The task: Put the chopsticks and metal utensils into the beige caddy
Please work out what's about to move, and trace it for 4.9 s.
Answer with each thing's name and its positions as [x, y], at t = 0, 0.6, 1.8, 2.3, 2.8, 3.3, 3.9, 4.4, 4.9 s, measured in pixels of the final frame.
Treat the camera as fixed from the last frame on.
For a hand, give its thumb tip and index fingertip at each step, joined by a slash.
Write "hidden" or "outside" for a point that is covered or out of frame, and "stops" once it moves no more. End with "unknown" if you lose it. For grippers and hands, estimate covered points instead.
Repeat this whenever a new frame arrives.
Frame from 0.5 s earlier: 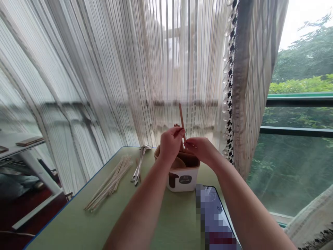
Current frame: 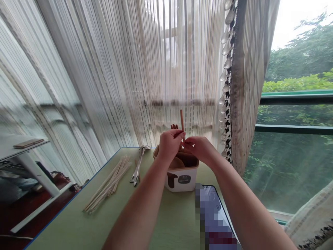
brown wooden chopstick: [183, 133] [183, 139] [183, 147] [182, 145] hidden hidden hidden hidden hidden
left hand: [186, 133]/[185, 133] [183, 130]/[183, 130] [185, 132]/[185, 131] [169, 126]/[168, 123] [174, 129]/[174, 126] [178, 128]/[176, 124] [180, 130]/[177, 128] [182, 132]/[178, 130] [176, 135]/[175, 130]
right hand: [183, 143]/[184, 147] [183, 142]/[182, 145] [184, 142]/[182, 144] [182, 143]/[181, 145] [181, 144]/[180, 145] [180, 142]/[180, 145] [178, 143]/[178, 146] [178, 145]/[179, 146] [178, 143]/[177, 144]

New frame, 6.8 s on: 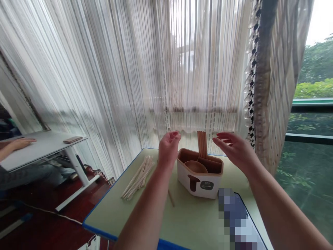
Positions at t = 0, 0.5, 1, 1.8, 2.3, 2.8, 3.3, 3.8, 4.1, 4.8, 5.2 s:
brown wooden chopstick: [170, 194] [170, 194] [171, 186] [170, 177] [164, 181] [164, 180] [163, 177] [163, 183] [162, 180] [197, 165] [215, 166]
left hand: [178, 133]/[177, 133] [140, 161]/[149, 164] [151, 171]/[159, 177] [159, 170]/[161, 172] [162, 174]/[163, 173] [162, 175]/[163, 173] [162, 176]/[163, 173] [160, 175]/[160, 172] [160, 177]/[160, 173] [200, 161]/[199, 157] [226, 167]/[223, 163]
right hand: [214, 140]/[215, 138] [162, 190]/[163, 184] [179, 198]/[178, 196] [179, 192]/[176, 194] [168, 195]/[168, 197] [168, 196]/[168, 198] [167, 197]/[166, 197] [165, 199]/[164, 199] [163, 199]/[162, 200] [193, 187]/[191, 180] [204, 189]/[202, 183]

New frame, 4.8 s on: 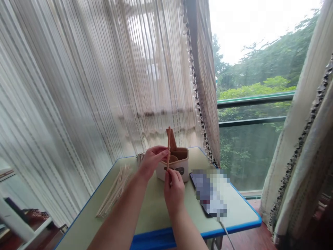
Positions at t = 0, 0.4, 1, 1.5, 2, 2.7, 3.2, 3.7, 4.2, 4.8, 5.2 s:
brown wooden chopstick: [169, 157] [181, 153] [176, 151] [180, 147] [176, 142] [172, 135] [170, 129] [168, 130] [168, 130] [170, 131] [173, 133]
left hand: [168, 151]/[168, 150] [185, 150]/[184, 148] [178, 146]/[178, 146] [182, 140]/[183, 141] [178, 137]/[178, 135] [170, 130]/[170, 129] [171, 129]/[170, 128] [170, 130]/[169, 128] [170, 131]/[170, 127] [169, 131]/[170, 129] [173, 133]/[174, 132]
right hand: [169, 175]/[166, 171] [176, 173]/[175, 170] [176, 170]/[174, 170] [184, 161]/[182, 164] unknown

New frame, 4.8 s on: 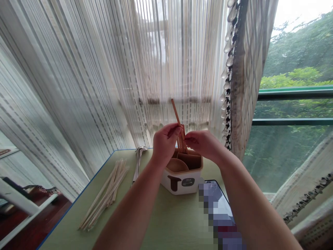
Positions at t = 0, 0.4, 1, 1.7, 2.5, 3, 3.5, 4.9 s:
brown wooden chopstick: [181, 127] [184, 131] [185, 134] [188, 145] stops
left hand: [181, 129]/[182, 125] [186, 133]/[187, 130] [186, 132]/[186, 129] [189, 136]/[189, 132] [178, 128]/[178, 125] [177, 129]/[175, 123] [182, 133]/[177, 123] [179, 134]/[180, 135]
right hand: [185, 142]/[184, 143] [185, 145]/[186, 148] [185, 147]/[188, 151] [188, 149]/[192, 156] [187, 148]/[190, 153] [187, 149]/[187, 152] [184, 149]/[186, 151] [183, 150]/[186, 150]

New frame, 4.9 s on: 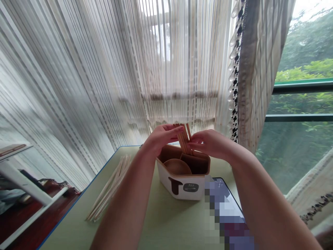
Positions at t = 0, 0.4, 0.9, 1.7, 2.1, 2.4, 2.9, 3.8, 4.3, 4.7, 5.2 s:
plastic-wrapped pale chopsticks: hidden hidden hidden hidden [109, 191] [111, 190] [112, 185] [129, 194] [122, 193] [119, 195] [142, 224]
left hand: [184, 128]/[184, 130] [174, 120]/[159, 109] [92, 177]/[101, 175] [82, 204]/[92, 201] [107, 207]/[103, 203] [101, 206]/[102, 204] [96, 205]/[102, 202] [105, 215]/[110, 204] [107, 222]/[113, 214] [108, 220]/[114, 212] [129, 242]/[136, 234]
right hand: [188, 145]/[191, 146] [196, 144]/[197, 136] outside/[107, 221] [125, 210]/[119, 202] [122, 211]/[119, 203] [124, 209]/[124, 196] [122, 207]/[126, 188] [118, 206]/[119, 201] [116, 208]/[118, 201] [112, 212]/[116, 201] [136, 237]/[134, 226]

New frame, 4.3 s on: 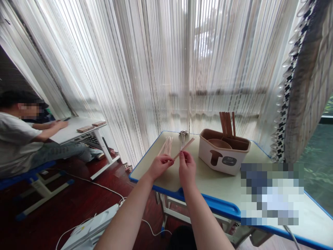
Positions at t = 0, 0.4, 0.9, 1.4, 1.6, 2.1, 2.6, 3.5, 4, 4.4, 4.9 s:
plastic-wrapped pale chopsticks: [182, 149] [180, 150] [199, 163] [242, 137] [240, 131] [228, 133] [226, 136] [230, 138] stops
left hand: [174, 162]/[174, 161] [174, 161]/[175, 160] [190, 171]/[191, 172] [228, 149]/[229, 149] [227, 140]/[228, 136] [223, 144]/[224, 144] [222, 145]/[224, 143] [223, 145]/[225, 142] [224, 147]/[229, 144] [226, 149]/[229, 145] [219, 146]/[221, 140]
right hand: [182, 153]/[180, 153] [180, 154]/[178, 153] [202, 160]/[197, 160] [253, 127]/[250, 123] [254, 119]/[249, 116] [230, 122]/[229, 118] [228, 133]/[224, 128] [233, 135]/[231, 135] [233, 135]/[231, 136] [235, 135]/[232, 134] [235, 135]/[239, 130]

